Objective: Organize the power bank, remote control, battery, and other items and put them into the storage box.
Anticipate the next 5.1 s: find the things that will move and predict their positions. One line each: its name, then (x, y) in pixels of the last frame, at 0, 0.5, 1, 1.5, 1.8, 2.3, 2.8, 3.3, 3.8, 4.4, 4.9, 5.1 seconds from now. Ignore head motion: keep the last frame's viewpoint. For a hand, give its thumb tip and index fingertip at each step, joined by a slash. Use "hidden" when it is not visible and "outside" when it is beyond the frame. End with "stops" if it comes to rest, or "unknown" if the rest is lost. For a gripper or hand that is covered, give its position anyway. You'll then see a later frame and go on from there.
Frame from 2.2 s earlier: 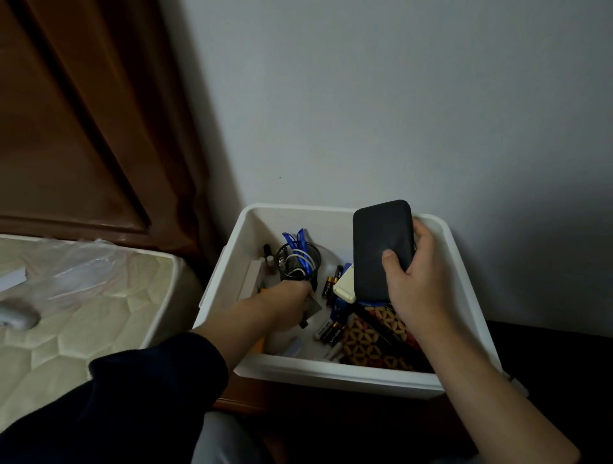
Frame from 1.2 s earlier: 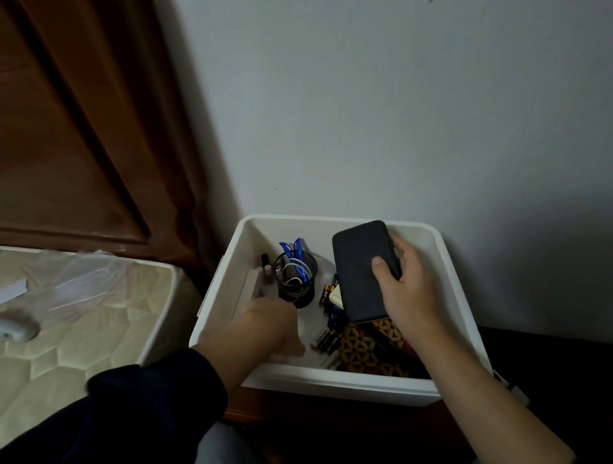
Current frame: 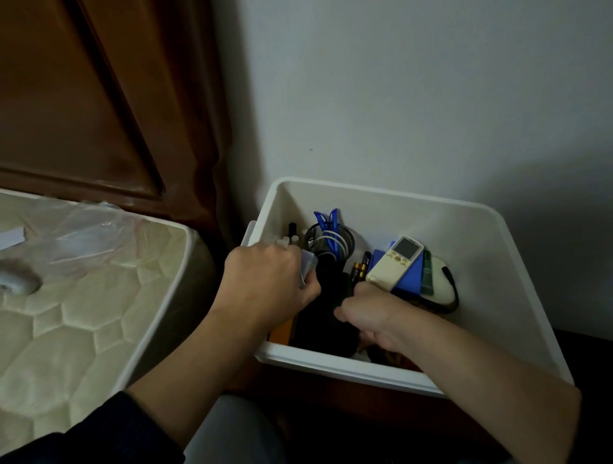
small clear box with gray contents: hidden hidden (275, 246) (280, 247) (278, 246) (286, 253) (288, 257) (290, 257) (290, 257) (288, 256) (285, 254) (282, 252)
small blue and white box: (306, 264) (306, 262) (291, 235) (293, 237) (292, 237) (298, 244) (299, 246) (299, 245) (299, 246) (305, 248) (301, 247) (305, 241)
white battery: hidden hidden (357, 314) (358, 314) (357, 317) (362, 307) hidden hidden hidden (381, 315) stops
left hand: (318, 270)/(293, 267) (313, 266)/(288, 270) (290, 231)/(275, 251) (295, 235)/(276, 255) (292, 234)/(276, 255) (302, 245)/(281, 260) (303, 247)/(281, 260) (303, 249)/(283, 260) (305, 247)/(285, 260) (306, 244)/(281, 266) (303, 241)/(281, 260) (305, 234)/(286, 246)
right hand: (340, 318)/(337, 303) (329, 329)/(330, 321) (361, 332)/(350, 322) (358, 315)/(359, 301) (358, 316)/(361, 307) (367, 304)/(368, 300) (355, 324)/(356, 313) (355, 330)/(354, 324) (357, 331)/(373, 334) (352, 287)/(343, 268) (354, 313)/(353, 315) (328, 265)/(325, 233)

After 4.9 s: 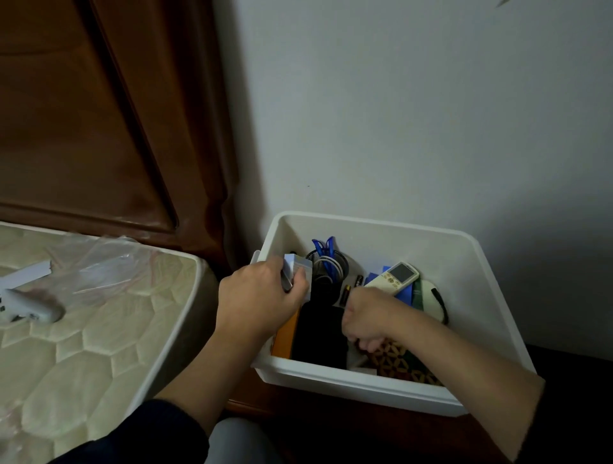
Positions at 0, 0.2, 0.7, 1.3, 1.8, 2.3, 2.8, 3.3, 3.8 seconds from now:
small clear box with gray contents: (285, 278) (282, 277) (252, 262) (254, 261) (254, 259) hidden hidden hidden (324, 355)
small blue and white box: (299, 272) (302, 267) (308, 259) (290, 262) (291, 269) (293, 275) (295, 282) stops
left hand: (301, 267)/(282, 284) (302, 261)/(286, 272) (263, 253)/(254, 251) (264, 258)/(256, 252) (265, 258)/(257, 251) (302, 278)/(308, 268) (323, 358)/(325, 332) (319, 343)/(329, 341) (314, 349)/(316, 333)
right hand: (349, 332)/(349, 334) (323, 288)/(320, 260) (319, 253)/(322, 245) (300, 263)/(300, 256) (305, 285)/(303, 272) (357, 282)/(340, 277) (373, 287)/(360, 284) (378, 287)/(365, 284) (383, 291)/(371, 290)

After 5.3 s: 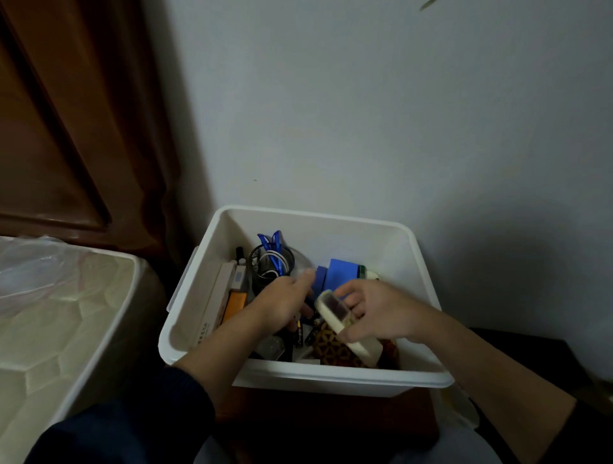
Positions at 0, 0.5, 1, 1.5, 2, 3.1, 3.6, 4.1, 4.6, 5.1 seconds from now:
cream remote control: (349, 328) (327, 309) (309, 277) (314, 280) (325, 290) (366, 358) stops
blue battery pack with black cable: (342, 275) (342, 275) (342, 275) (342, 275) (342, 275) (339, 279) (331, 284) (335, 275) (362, 250) (383, 212)
left hand: (311, 272)/(315, 299) (308, 271)/(313, 289) (277, 249)/(292, 261) (282, 252)/(294, 264) (297, 267)/(304, 278) (309, 316)/(318, 315) (302, 312)/(308, 308) (307, 299)/(308, 305) (308, 294)/(314, 301) (311, 288)/(317, 300)
right hand: (343, 342)/(335, 302) (345, 303)/(350, 314) (356, 353)/(357, 334) (357, 367)/(346, 365) (337, 330)/(335, 271) (337, 302)/(342, 263) (334, 310)/(333, 269) (335, 310)/(328, 246) (366, 284)/(356, 224) (386, 249)/(374, 181)

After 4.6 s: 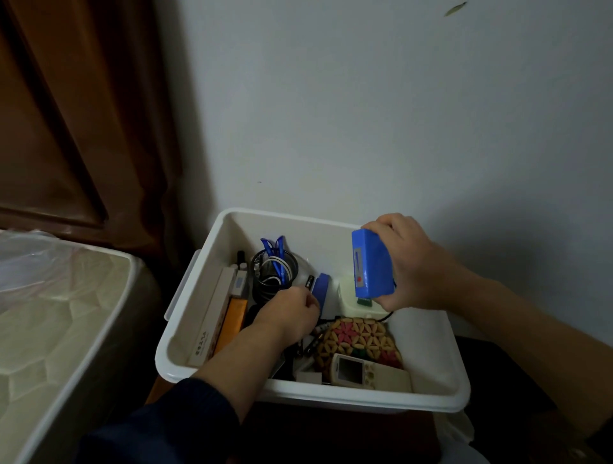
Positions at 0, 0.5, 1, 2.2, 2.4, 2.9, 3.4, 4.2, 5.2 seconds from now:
blue battery pack with black cable: (372, 263) (397, 225) (404, 207) (359, 275) (324, 266) (317, 255) (315, 255) stops
cream rounded square case: (360, 301) (360, 301) (360, 301) (360, 301) (360, 301) (360, 301) (353, 301) (350, 291) (350, 295)
left hand: (311, 304)/(317, 311) (315, 299)/(320, 311) (314, 247)/(334, 264) (349, 261)/(347, 274) (309, 260)/(312, 270) (303, 251)/(309, 256) stops
right hand: (374, 298)/(365, 235) (398, 264)/(388, 192) (405, 242)/(387, 155) (359, 292)/(343, 237) (362, 284)/(381, 251) (339, 314)/(362, 280) (322, 299)/(371, 269) (323, 302)/(369, 280) (328, 305)/(369, 285)

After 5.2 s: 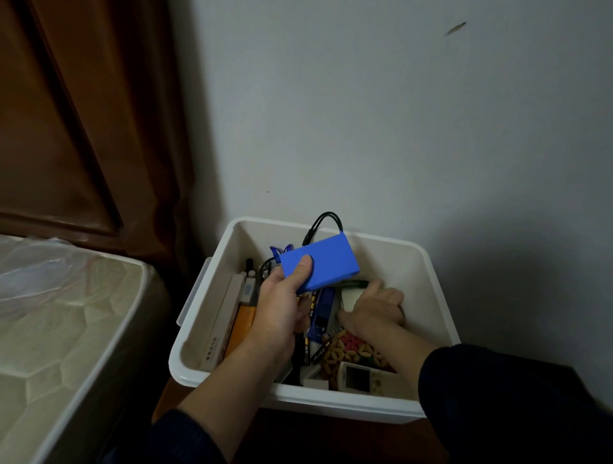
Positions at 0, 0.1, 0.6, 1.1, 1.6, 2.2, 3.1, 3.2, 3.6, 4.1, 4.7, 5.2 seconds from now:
blue battery pack with black cable: (320, 262) (319, 263) (318, 261) (313, 260) (309, 256) (308, 258) (233, 258) (239, 259) (226, 255) (231, 256) stops
cream rounded square case: (358, 300) (358, 300) (375, 304) (374, 302) (351, 330) (352, 337) (295, 349) (288, 354) (274, 356) stops
left hand: (307, 260)/(313, 262) (307, 260)/(312, 263) (306, 260)/(311, 261) (301, 257)/(309, 261) (295, 255)/(304, 260) (296, 256)/(305, 258) (217, 250)/(232, 251) (220, 253)/(235, 252) (208, 250)/(223, 247) (214, 252)/(226, 250) stops
right hand: (335, 313)/(376, 293) (333, 313)/(376, 291) (345, 307)/(377, 285) (353, 301)/(372, 273) (329, 327)/(346, 319) (331, 335)/(344, 323) (250, 358)/(297, 311) (250, 355)/(285, 326) (265, 364)/(293, 331) (271, 362)/(273, 351) (258, 353)/(274, 341) (259, 330)/(271, 341)

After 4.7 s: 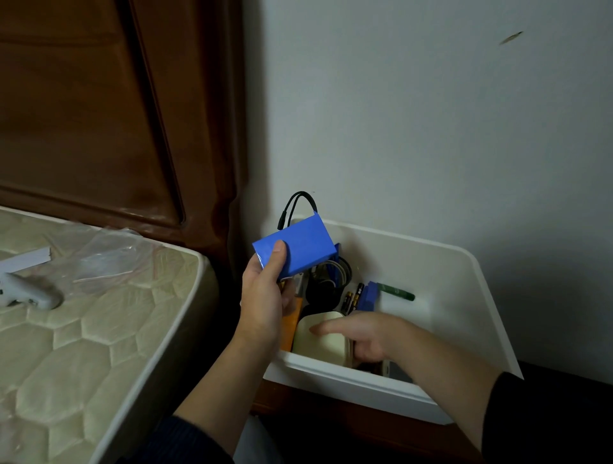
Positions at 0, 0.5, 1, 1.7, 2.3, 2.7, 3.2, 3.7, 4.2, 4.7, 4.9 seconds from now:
small clear box with gray contents: hidden hidden (338, 310) (348, 298) (351, 338) (326, 340) stops
blue battery pack with black cable: (294, 247) (295, 248) (296, 249) (299, 251) (305, 253) (308, 257) (306, 255) (307, 255) (309, 258) (326, 256) (338, 265)
blue stapler: (368, 297) (368, 297) (368, 297) (368, 297) (368, 297) (368, 297) (366, 304) (398, 290) (400, 308) (408, 342) (412, 348)
left hand: (280, 241)/(286, 241) (281, 242)/(290, 242) (283, 242)/(289, 241) (284, 243)/(290, 242) (291, 245)/(301, 246) (296, 248)/(302, 245) (292, 246)/(302, 246) (294, 245)/(302, 244) (296, 248)/(304, 245) (313, 243)/(319, 243) (324, 250)/(331, 254)
right hand: (308, 337)/(319, 329) (309, 316)/(316, 329) (347, 313)/(349, 317) (347, 306)/(342, 307) (355, 336)/(351, 323) (380, 302)/(376, 296) (357, 303)/(372, 311) (397, 285)/(409, 287) (416, 314)/(413, 300) (421, 349)/(414, 332) (399, 315)/(403, 296)

